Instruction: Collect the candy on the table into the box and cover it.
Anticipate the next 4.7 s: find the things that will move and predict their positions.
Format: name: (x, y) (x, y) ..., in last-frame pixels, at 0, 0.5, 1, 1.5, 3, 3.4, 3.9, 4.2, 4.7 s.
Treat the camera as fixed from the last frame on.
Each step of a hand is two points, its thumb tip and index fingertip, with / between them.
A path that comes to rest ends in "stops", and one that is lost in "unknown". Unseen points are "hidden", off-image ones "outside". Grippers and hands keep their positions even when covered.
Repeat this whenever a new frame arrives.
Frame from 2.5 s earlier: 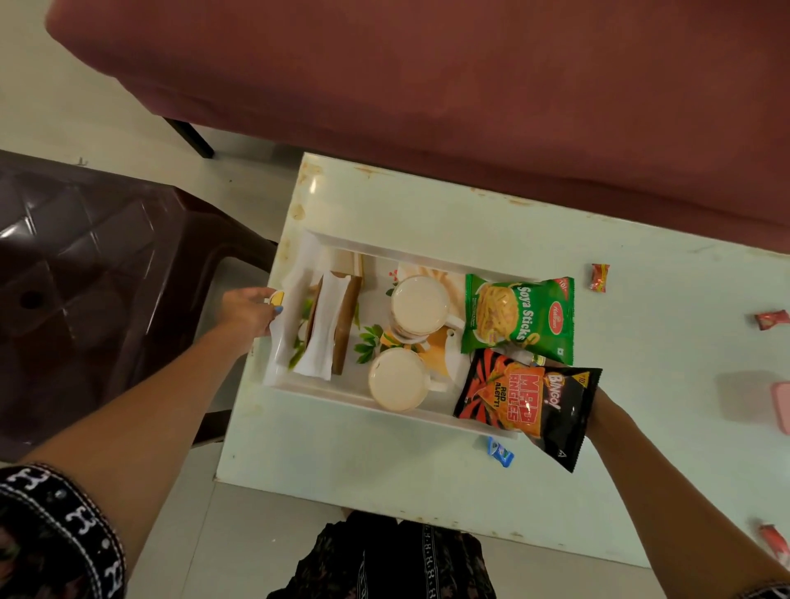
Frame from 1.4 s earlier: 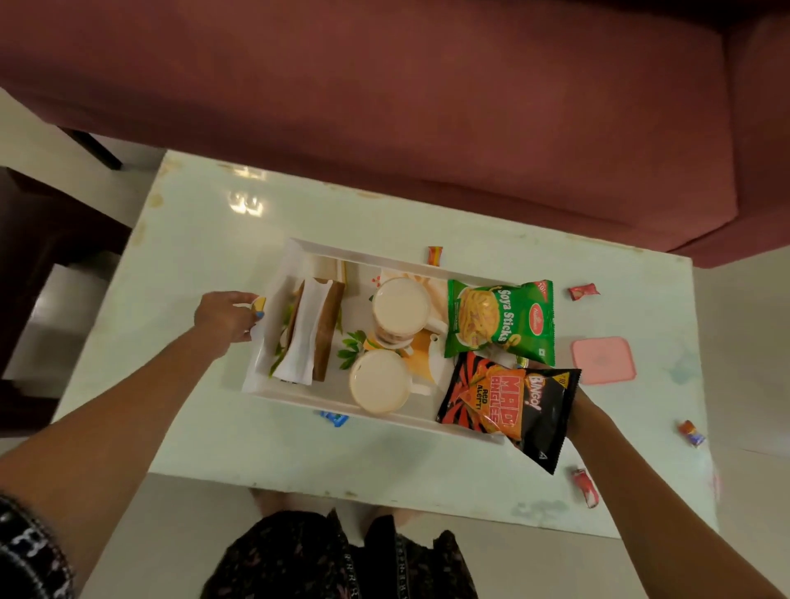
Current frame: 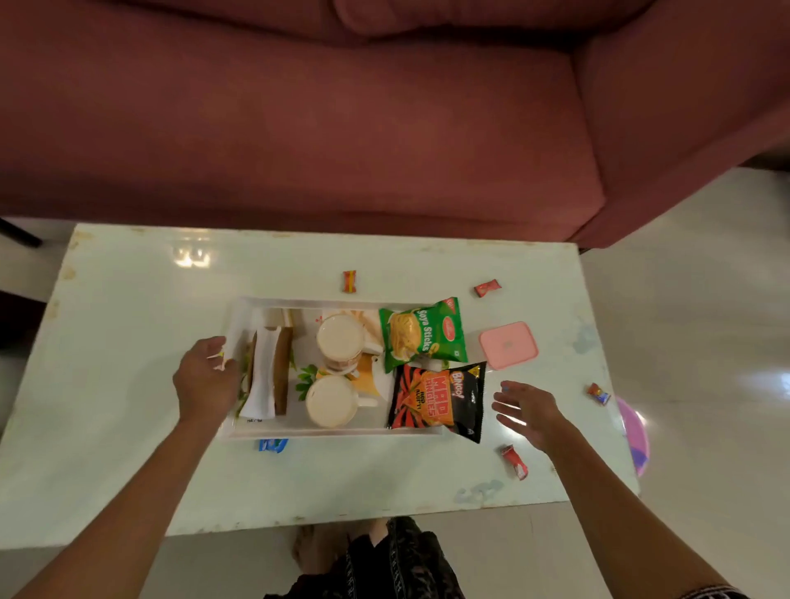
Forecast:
pink lid: (509, 345) (509, 345) (509, 345) (530, 386) (550, 358) stops
clear plastic box: (507, 348) (507, 348) (507, 348) (516, 411) (504, 394) stops
red wrapped candy: (515, 462) (515, 462) (515, 462) (515, 462) (515, 462) (513, 457) (532, 436) (521, 400) (499, 393)
orange and blue wrapped candy: (599, 394) (599, 394) (599, 394) (599, 394) hidden (580, 424) (533, 428) (515, 395) (500, 386)
left hand: (232, 360)/(223, 342) (425, 421)/(431, 402) (520, 447)/(522, 430) (499, 390)/(511, 393) (486, 435)/(490, 435) (524, 463)/(507, 447) (532, 432)/(531, 419) (518, 454)/(515, 435) (312, 447)/(280, 447)
right hand: (506, 394)/(498, 389) (509, 377)/(521, 366) (479, 362)/(492, 328) (513, 400)/(517, 386) (581, 382)/(585, 368) (574, 424)/(571, 419) (536, 429)/(531, 423) (522, 403)/(515, 394) (517, 391)/(506, 379)

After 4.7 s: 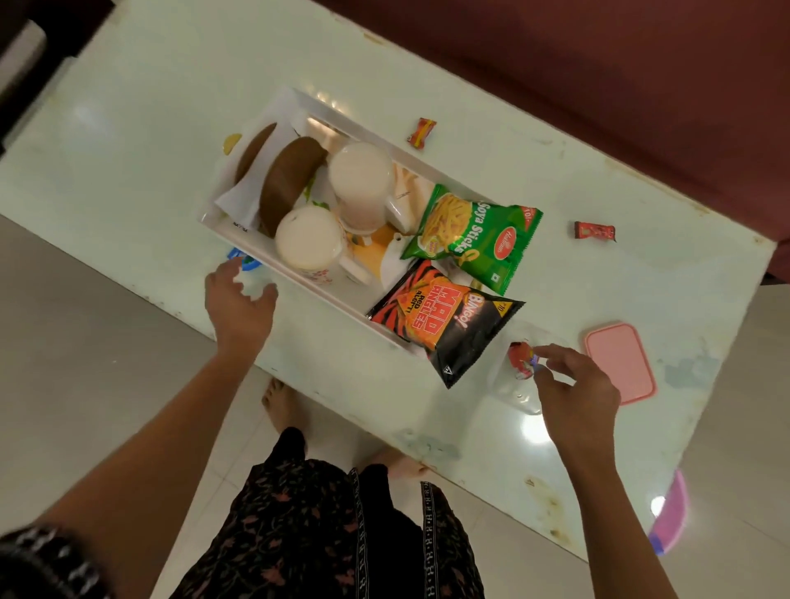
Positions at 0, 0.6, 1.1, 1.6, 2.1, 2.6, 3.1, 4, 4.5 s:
blue wrapped candy: (243, 258) (243, 258) (316, 359) (542, 405) (530, 366) stops
red wrapped candy: (594, 231) (594, 231) (594, 231) (594, 231) (594, 231) (538, 274) (536, 270) (579, 285) (528, 346)
left hand: (276, 286)/(246, 265) (271, 287)/(239, 278) (329, 356)/(311, 357) (539, 401)/(541, 387) (546, 397)/(549, 381) (536, 191)/(535, 177) (443, 152)/(429, 132) (550, 379)/(568, 377) (497, 392)/(518, 381)
right hand: (544, 368)/(539, 347) (547, 381)/(538, 366) (534, 381)/(527, 366) (569, 379)/(563, 364) (587, 275)/(602, 230) (555, 280)/(545, 269) (552, 274)/(544, 269) (574, 294)/(573, 285) (595, 379)/(598, 343)

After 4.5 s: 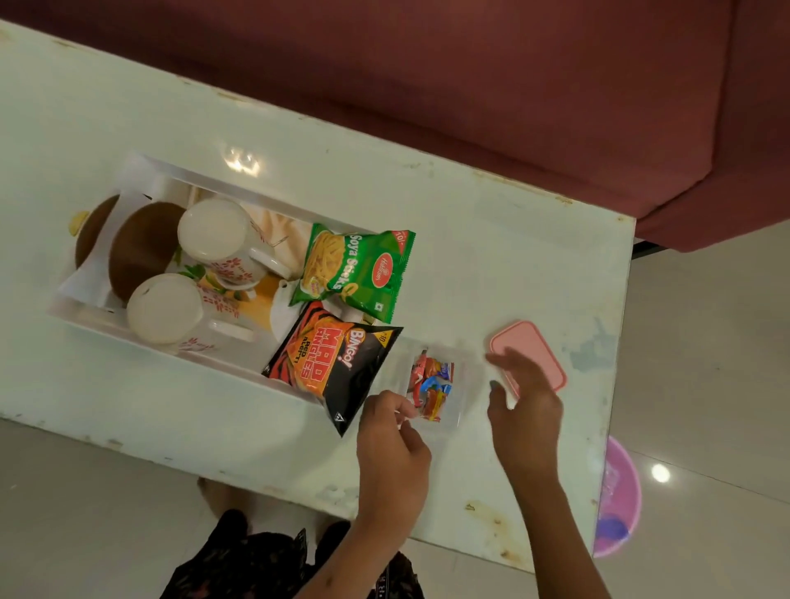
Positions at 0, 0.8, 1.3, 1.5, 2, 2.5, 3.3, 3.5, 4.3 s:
pink lid: (527, 356) (467, 369) (436, 379) (434, 383) (428, 410) (423, 427) (422, 425) (422, 429) (422, 341)
clear plastic box: (430, 387) (428, 382) (433, 390) (431, 392) (426, 416) (422, 433) (421, 430) (419, 435) (421, 347)
left hand: (403, 424)/(417, 409) (401, 414)/(403, 372) (395, 399)/(409, 371) (396, 404)/(404, 369) (406, 438)/(395, 365) (414, 478)/(396, 369) (412, 469)/(390, 369) (415, 474)/(380, 375) (341, 484)/(347, 449)
right hand: (498, 385)/(491, 349) (439, 409)/(463, 374) (403, 448)/(426, 388) (421, 428)/(438, 368) (426, 465)/(448, 358) (428, 484)/(443, 369) (418, 474)/(451, 372) (436, 444)/(445, 419) (434, 364)/(438, 356)

